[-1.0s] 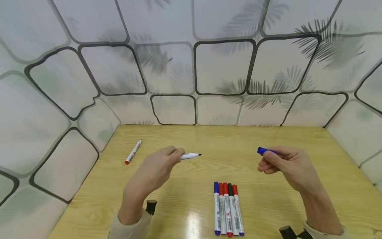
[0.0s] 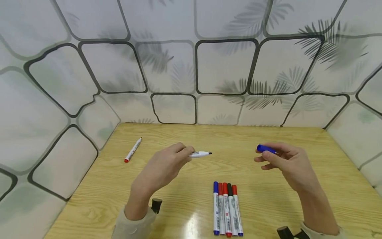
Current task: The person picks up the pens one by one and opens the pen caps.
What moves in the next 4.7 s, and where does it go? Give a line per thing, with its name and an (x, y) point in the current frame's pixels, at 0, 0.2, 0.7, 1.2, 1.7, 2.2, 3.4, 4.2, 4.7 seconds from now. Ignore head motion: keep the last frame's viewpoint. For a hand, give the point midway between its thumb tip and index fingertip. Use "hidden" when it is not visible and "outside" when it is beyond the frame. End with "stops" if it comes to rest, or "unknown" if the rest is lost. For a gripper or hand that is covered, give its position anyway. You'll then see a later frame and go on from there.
white marker with blue end: (196, 155) (197, 155) (194, 154) (193, 153) (192, 153) (189, 152) (172, 136) (153, 136) (149, 141)
blue marker cap: (265, 149) (264, 150) (265, 149) (265, 150) (266, 151) (267, 149) (262, 151) (261, 153) (259, 157)
left hand: (192, 158) (193, 159) (191, 158) (190, 157) (188, 157) (186, 156) (172, 141) (152, 140) (146, 147)

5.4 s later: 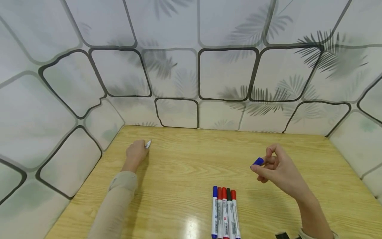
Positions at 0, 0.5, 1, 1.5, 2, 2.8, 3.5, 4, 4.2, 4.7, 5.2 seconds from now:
white marker with blue end: (148, 145) (144, 146) (143, 146) (142, 147) (142, 147) (144, 147) (134, 156) stops
blue marker cap: (258, 162) (257, 162) (258, 162) (258, 162) (259, 162) (261, 156) (270, 153) (285, 154) (290, 156) (298, 162) (297, 167)
left hand: (146, 150) (141, 149) (139, 149) (138, 150) (138, 151) (144, 146) (155, 144) stops
right hand: (259, 162) (258, 164) (257, 164) (257, 164) (258, 163) (260, 155) (270, 151) (285, 151) (290, 155) (299, 164) (299, 169)

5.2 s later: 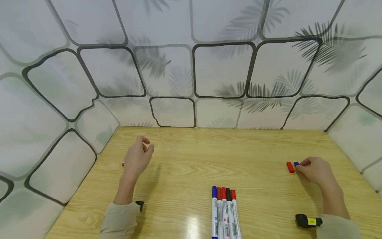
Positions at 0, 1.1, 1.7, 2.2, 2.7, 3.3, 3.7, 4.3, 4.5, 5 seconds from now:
white marker with blue label and blue end: (214, 218) (214, 218) (214, 218) (214, 218) (214, 218) (214, 219) (214, 219) (207, 218) (206, 218) (198, 220)
blue marker cap: (214, 192) (214, 192) (214, 192) (214, 192) (214, 192) (215, 194) (216, 194) (206, 189) stops
left hand: (151, 144) (157, 143) (167, 145) (187, 155) (210, 176) (216, 194) (215, 199) (211, 206) (209, 209) (206, 207)
right hand: (299, 166) (299, 164) (291, 155) (274, 157) (266, 159) (253, 165) stops

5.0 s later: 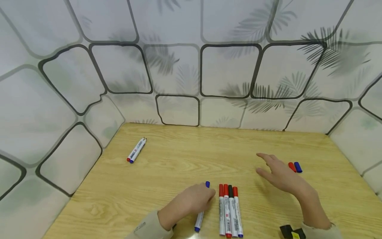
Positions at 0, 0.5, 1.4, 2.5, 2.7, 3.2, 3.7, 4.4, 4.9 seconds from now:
white marker with blue label and blue end: (201, 215) (190, 210) (211, 156) (218, 162) (219, 161) (220, 161) (222, 161) (222, 164) (221, 170)
blue marker cap: (208, 185) (211, 178) (219, 146) (234, 162) (235, 162) (236, 160) (238, 159) (231, 164) (235, 167)
left hand: (209, 203) (206, 193) (212, 154) (221, 162) (221, 161) (221, 161) (222, 164) (217, 169) (216, 175)
right hand: (254, 162) (255, 161) (241, 155) (229, 161) (229, 161) (230, 160) (232, 159) (231, 163) (232, 167)

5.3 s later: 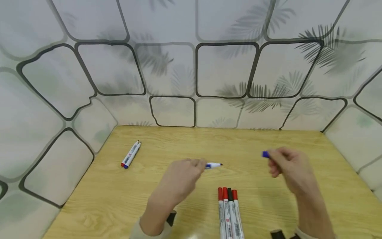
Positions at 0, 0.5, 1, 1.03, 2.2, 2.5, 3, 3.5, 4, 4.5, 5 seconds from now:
white marker with blue label and blue end: (220, 170) (220, 165) (220, 164) (220, 164) (207, 153) (201, 152) (193, 150) (182, 147) (170, 144) (159, 142) (152, 145)
blue marker cap: (244, 164) (256, 155) (261, 152) stops

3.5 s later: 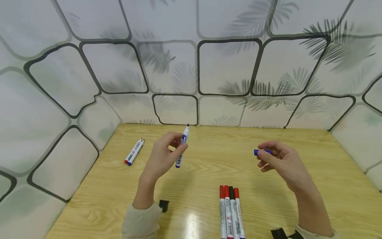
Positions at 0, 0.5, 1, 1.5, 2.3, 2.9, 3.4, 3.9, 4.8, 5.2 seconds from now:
white marker with blue label and blue end: (183, 145) (171, 142) (161, 140) (155, 143) (146, 150) (144, 147) stops
left hand: (187, 142) (174, 138) (165, 136) (158, 139) (147, 149) (143, 150) stops

